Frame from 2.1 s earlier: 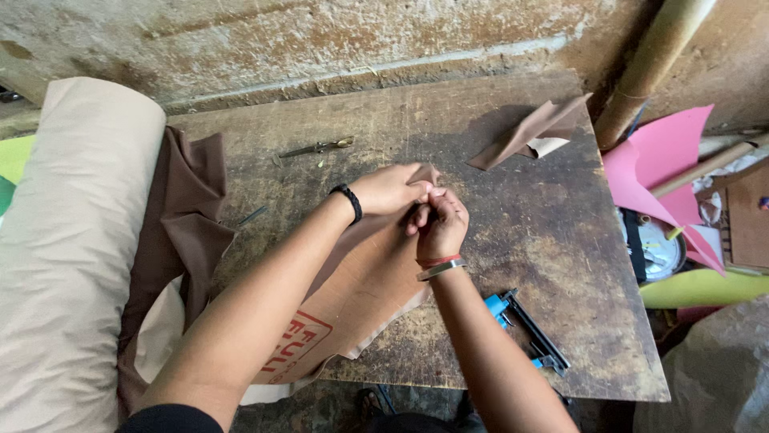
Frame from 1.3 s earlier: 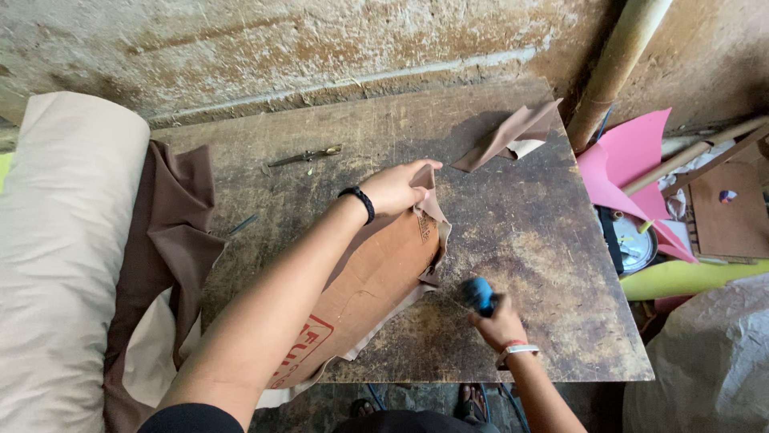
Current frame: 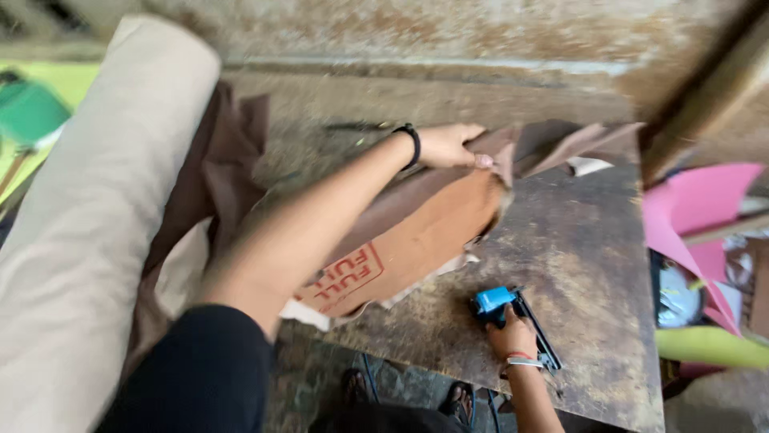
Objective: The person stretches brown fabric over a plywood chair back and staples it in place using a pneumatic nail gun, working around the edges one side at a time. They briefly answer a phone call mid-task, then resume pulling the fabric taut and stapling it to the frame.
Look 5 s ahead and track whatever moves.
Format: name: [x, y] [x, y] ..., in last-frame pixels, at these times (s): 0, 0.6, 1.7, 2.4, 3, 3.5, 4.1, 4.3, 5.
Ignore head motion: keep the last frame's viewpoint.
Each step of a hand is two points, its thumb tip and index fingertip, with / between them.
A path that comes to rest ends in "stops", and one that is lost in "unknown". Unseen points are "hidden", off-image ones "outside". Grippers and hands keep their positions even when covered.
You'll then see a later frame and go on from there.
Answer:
plywood chair back wrapped in brown fabric: [402, 235] [402, 225] [375, 206] [372, 194] [384, 219] [390, 223] [387, 217] [382, 214] [381, 256]
blue pneumatic staple gun: [511, 319] [491, 327] [491, 327] [491, 327] [513, 319] [381, 334] [453, 310] [506, 300] [533, 334]
left hand: [489, 164]/[491, 131] [319, 281]/[313, 231] [307, 259]/[305, 222] [319, 275]/[309, 224] [342, 292]/[330, 233] [340, 300]/[331, 237] [348, 279]/[323, 236] [329, 212]/[307, 186] [459, 174]/[455, 138]
right hand: [487, 321]/[510, 297] [337, 267]/[335, 256] [325, 248]/[326, 255] [333, 281]/[334, 276] [492, 337]/[521, 309] [384, 359]/[394, 331] [447, 325]/[460, 323] [495, 319]/[514, 296] [473, 258]/[473, 247]

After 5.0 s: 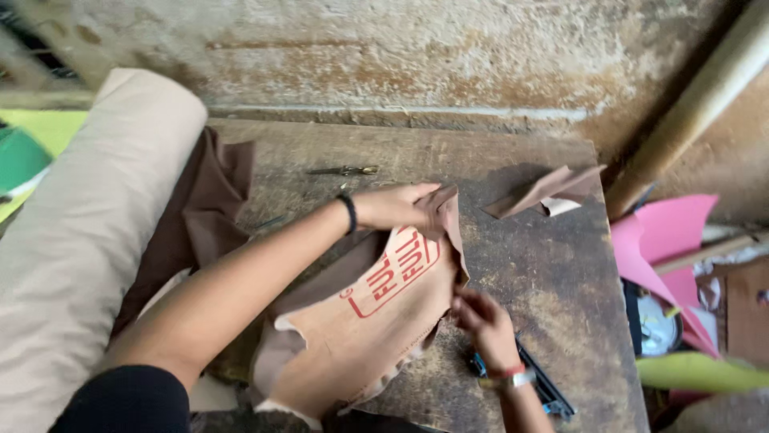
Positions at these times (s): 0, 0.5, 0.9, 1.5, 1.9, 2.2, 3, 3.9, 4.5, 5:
plywood chair back wrapped in brown fabric: [367, 307] [364, 286] [367, 287] [363, 295] [373, 297] [371, 298] [393, 286] [398, 251] [411, 245] [430, 255]
blue pneumatic staple gun: [529, 379] [529, 379] [529, 379] [529, 379] [520, 373] [498, 324] [497, 341] [483, 363] stops
left hand: [439, 224]/[434, 188] [433, 199]/[443, 228] [449, 219]/[461, 199] [444, 225]/[444, 188] [447, 233]/[442, 198] [447, 238]/[438, 200] [464, 225]/[461, 167] [330, 318]/[341, 264] [337, 283]/[350, 237] [355, 296]/[345, 257]
right hand: [457, 304]/[457, 291] [445, 231]/[432, 248] [451, 237]/[441, 247] [447, 246]/[439, 251] [486, 390]/[525, 362] [477, 331]/[483, 326] [479, 351]/[501, 330] [361, 302]/[359, 289] [374, 289]/[365, 302] [389, 308]/[395, 307]

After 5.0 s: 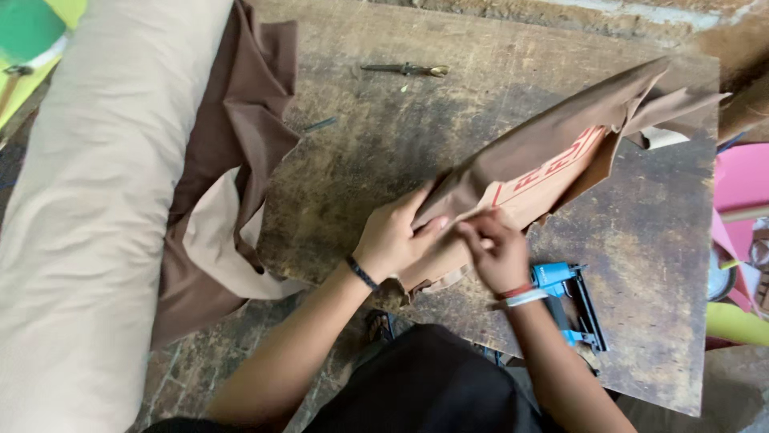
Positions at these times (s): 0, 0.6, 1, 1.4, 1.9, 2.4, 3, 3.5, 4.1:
plywood chair back wrapped in brown fabric: [535, 183] [520, 186] [521, 191] [517, 185] [495, 197] [502, 205] [453, 224] [441, 216] [464, 227]
blue pneumatic staple gun: [567, 301] [532, 275] [483, 271] [524, 262] [576, 305] [567, 301] [604, 306] [604, 306] [578, 310]
left hand: [446, 219]/[437, 174] [445, 218]/[436, 166] [442, 215]/[441, 164] [441, 219]/[434, 165] [421, 267]/[411, 239] [494, 149]/[467, 137] [537, 90]/[559, 111] [524, 128]/[528, 128] [529, 150]/[551, 117]
right hand: [467, 234]/[471, 234] [517, 290]/[529, 277] [464, 286]/[477, 276] [499, 280]/[511, 276] [551, 317]/[576, 291] [539, 313]/[567, 287] [555, 116]/[540, 133] [526, 136]/[514, 146] [543, 320]/[576, 307]

